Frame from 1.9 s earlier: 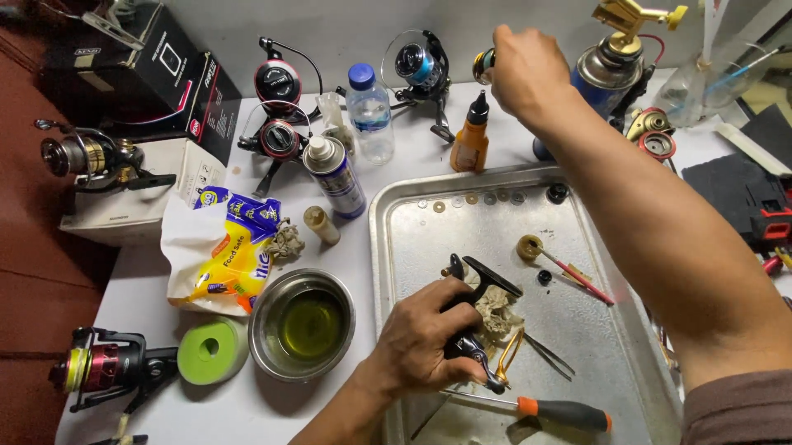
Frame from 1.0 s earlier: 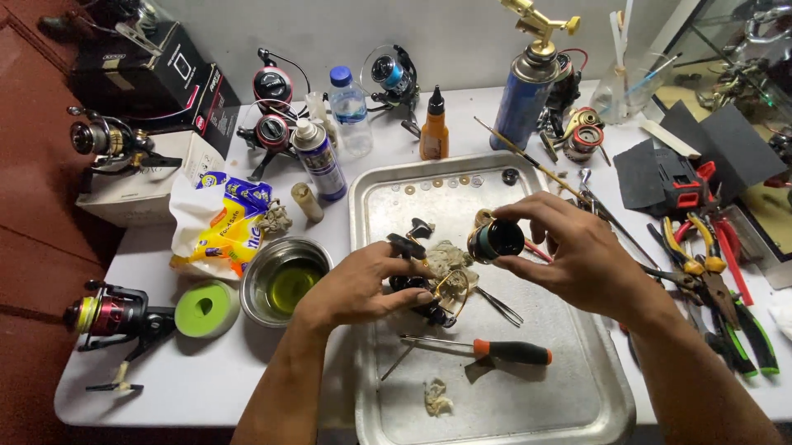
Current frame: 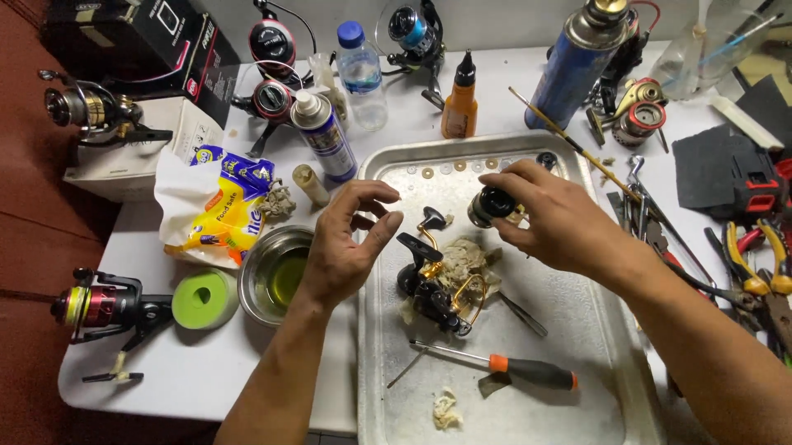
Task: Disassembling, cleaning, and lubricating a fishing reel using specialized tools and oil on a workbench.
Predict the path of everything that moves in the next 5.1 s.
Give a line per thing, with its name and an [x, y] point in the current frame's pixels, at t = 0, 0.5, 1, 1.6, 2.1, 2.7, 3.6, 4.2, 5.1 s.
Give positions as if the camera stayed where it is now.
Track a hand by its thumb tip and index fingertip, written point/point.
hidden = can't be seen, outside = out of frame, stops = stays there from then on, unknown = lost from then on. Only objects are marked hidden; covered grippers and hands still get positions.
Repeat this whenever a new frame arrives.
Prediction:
black and gold spool with teal line: [493, 205] [477, 215] stops
small silver washer: [411, 169] [411, 169] [408, 163] [476, 241] [477, 318] [474, 309] [482, 305] [479, 288] [459, 320]
left hand: [399, 217]/[396, 201] [379, 202]/[373, 192] [361, 196]/[354, 188] [431, 279]/[425, 231] [427, 319]/[400, 200] [430, 286]/[425, 261] [406, 245]/[422, 260] [396, 276]/[400, 271] [429, 249]/[439, 271]
right hand: [496, 227]/[483, 184] [436, 183]/[432, 163] [415, 165]/[418, 158] [476, 242]/[472, 244] [486, 322]/[479, 318] [480, 308]/[475, 308] [489, 297]/[486, 296] [493, 285]/[482, 286] [475, 308]/[462, 310]

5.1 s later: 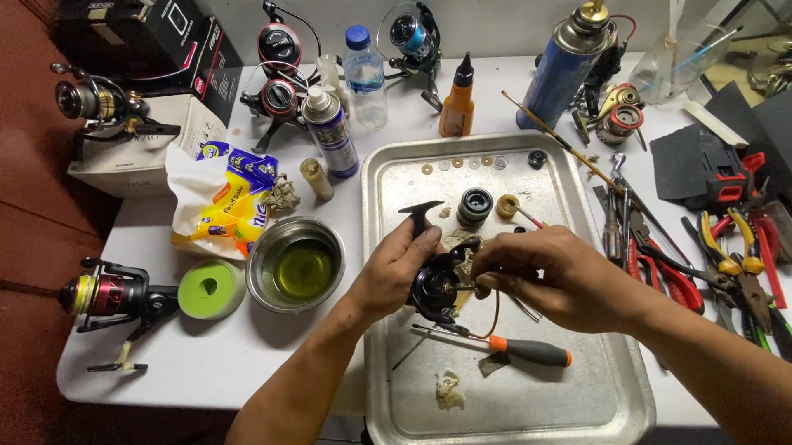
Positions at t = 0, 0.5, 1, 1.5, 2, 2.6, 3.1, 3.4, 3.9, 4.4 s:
black spinning reel body with gold bail: [436, 282] [437, 279] [386, 224] [418, 226] [444, 258] [450, 260] [448, 252] [434, 241] stops
small pink-handled brush: [532, 219] [532, 219] [545, 228] [593, 195] [602, 272] [582, 237] [590, 228] [538, 279] [509, 273] [516, 269]
left hand: [435, 229]/[443, 250] [429, 227]/[435, 243] [355, 193]/[379, 193] [436, 248]/[388, 184] [473, 292]/[441, 228] [461, 294]/[426, 211] [457, 284]/[422, 199] [469, 271]/[412, 196] [466, 269]/[414, 204] [465, 273]/[431, 220]
right hand: [482, 275]/[470, 277] [456, 288]/[455, 276] [534, 222]/[544, 202] [584, 197]/[567, 189] [550, 265]/[529, 255] [534, 245]/[519, 245] [548, 246]/[547, 241] [511, 277]/[513, 259] [489, 273]/[501, 268] [494, 268]/[503, 261]

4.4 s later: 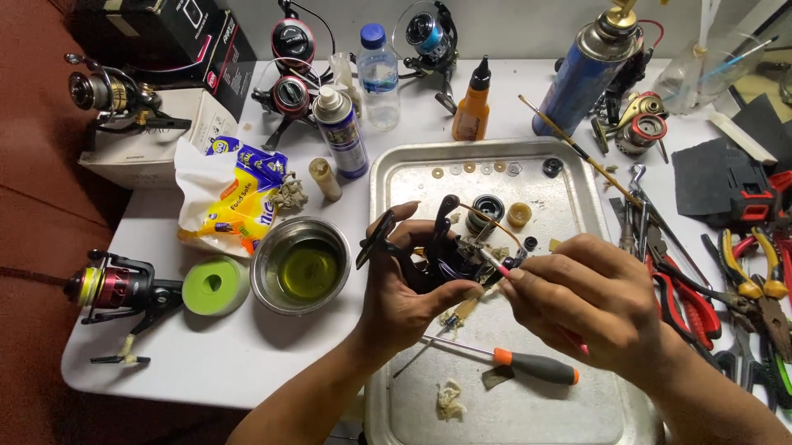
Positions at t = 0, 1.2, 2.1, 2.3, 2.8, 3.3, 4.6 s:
black spinning reel body with gold bail: [443, 255] [443, 258] [432, 283] [431, 283] [433, 283] [416, 269] [393, 269]
small pink-handled brush: [526, 294] [617, 229] [533, 282] [526, 294] [535, 296] [643, 219] [546, 210]
left hand: [472, 288]/[438, 232] [454, 278]/[434, 207] [418, 262]/[448, 212] [415, 259]/[448, 213] [419, 258]/[452, 214] [393, 231]/[418, 203] [346, 227]/[377, 197]
right hand: [503, 287]/[512, 281] [590, 237]/[596, 224] [516, 293]/[500, 283] [517, 304]/[491, 296] [521, 306]/[492, 297] [608, 221]/[594, 211] [541, 218]/[558, 223]

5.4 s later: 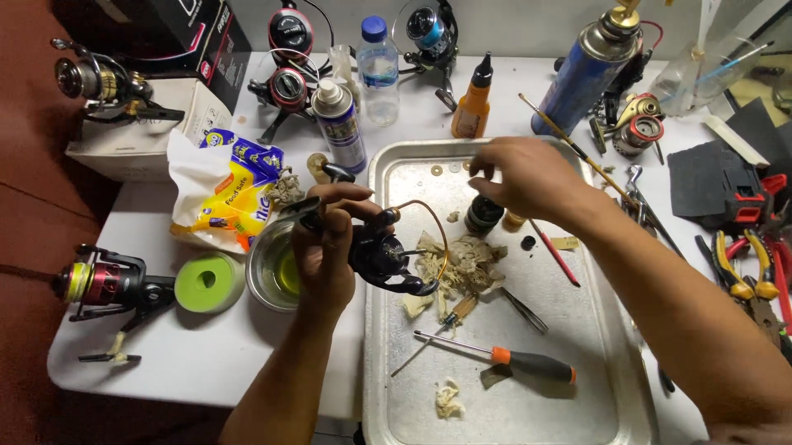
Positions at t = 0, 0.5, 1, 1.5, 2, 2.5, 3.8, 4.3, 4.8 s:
black spinning reel body with gold bail: [379, 253] [362, 243] [361, 247] [388, 259] [392, 256] [414, 273] [407, 255] [424, 259] [427, 265]
small pink-handled brush: [553, 251] [553, 251] [553, 251] hidden hidden hidden [553, 227] [602, 200] [578, 201]
small thin washer: hidden hidden [427, 168] [428, 259] [430, 253] [448, 275] hidden hidden hidden
left hand: [333, 215]/[365, 194] [336, 209]/[355, 188] [305, 198]/[360, 185] [353, 208]/[389, 199] [362, 226]/[394, 220] [401, 233]/[418, 213] [366, 211]/[397, 195] [386, 214]/[422, 204] [387, 218]/[424, 206]
right hand: [474, 186]/[478, 177] [426, 182]/[432, 177] [438, 177]/[437, 171] [436, 267]/[432, 260] [440, 261]/[439, 248] [457, 283]/[456, 271] [553, 238]/[556, 220] [580, 202]/[568, 187] [540, 211]/[544, 204]

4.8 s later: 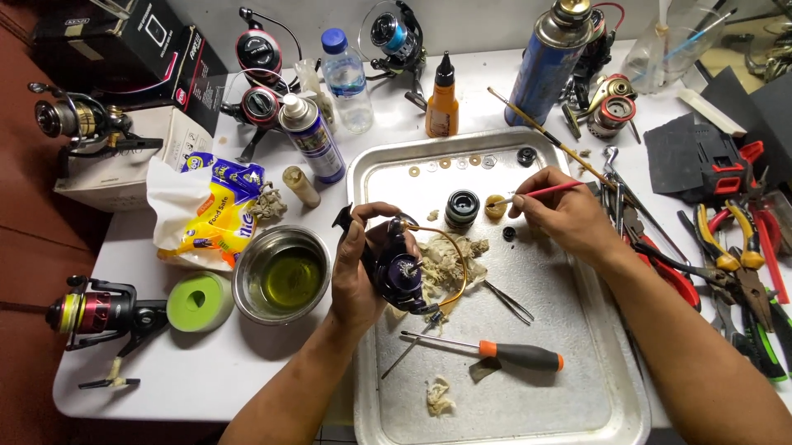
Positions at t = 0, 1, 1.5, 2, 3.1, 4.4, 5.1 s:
black spinning reel body with gold bail: [397, 268] [407, 283] [408, 284] [423, 304] [412, 289] [419, 290] [405, 275]
small pink-handled brush: [542, 192] [532, 259] [517, 276] [536, 252] [562, 313] [514, 315] [555, 284]
left hand: [352, 226]/[391, 210] [385, 245]/[411, 225] [385, 243]/[413, 225] [432, 261]/[444, 249] [400, 233]/[409, 246] [405, 239]/[420, 255] [390, 225]/[398, 240]
right hand: [511, 204]/[515, 196] [527, 270]/[515, 257] [512, 284]/[499, 275] [535, 262]/[511, 252] [549, 312]/[537, 302] [494, 315]/[480, 297] [536, 277]/[528, 277]

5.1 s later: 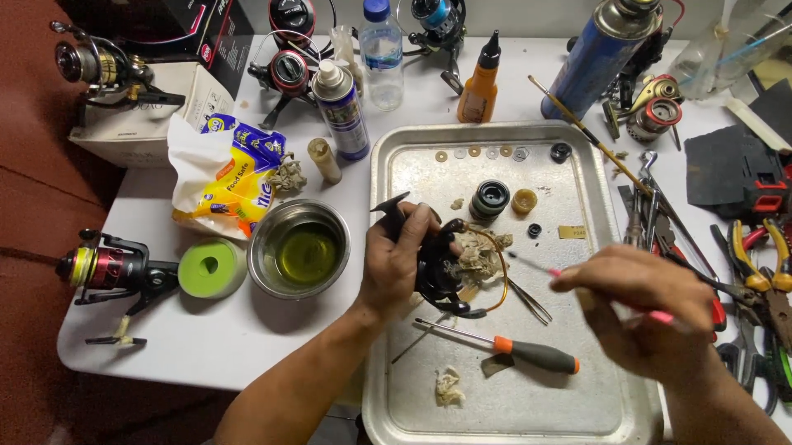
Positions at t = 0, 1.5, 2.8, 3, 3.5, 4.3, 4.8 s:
black spinning reel body with gold bail: [436, 266] [370, 244] [390, 238] [397, 238] [404, 245] [413, 249] [422, 254]
black and gold spool with teal line: [489, 200] [489, 200] [484, 204] [484, 192] [479, 223] [442, 251] [452, 257]
small pink-handled brush: [594, 290] [571, 211] hidden hidden hidden [577, 216] [577, 216]
left hand: [426, 212]/[431, 229] [342, 193]/[377, 207] [357, 185]/[377, 189] [372, 191]/[389, 194] [381, 208]/[388, 199] [403, 214]/[411, 200] [411, 219]/[422, 207]
right hand: [581, 282]/[573, 282] [571, 211]/[583, 169] [489, 220]/[472, 183] [493, 205]/[481, 168] [517, 220]/[489, 185] [469, 272]/[462, 212] [471, 278]/[468, 238]

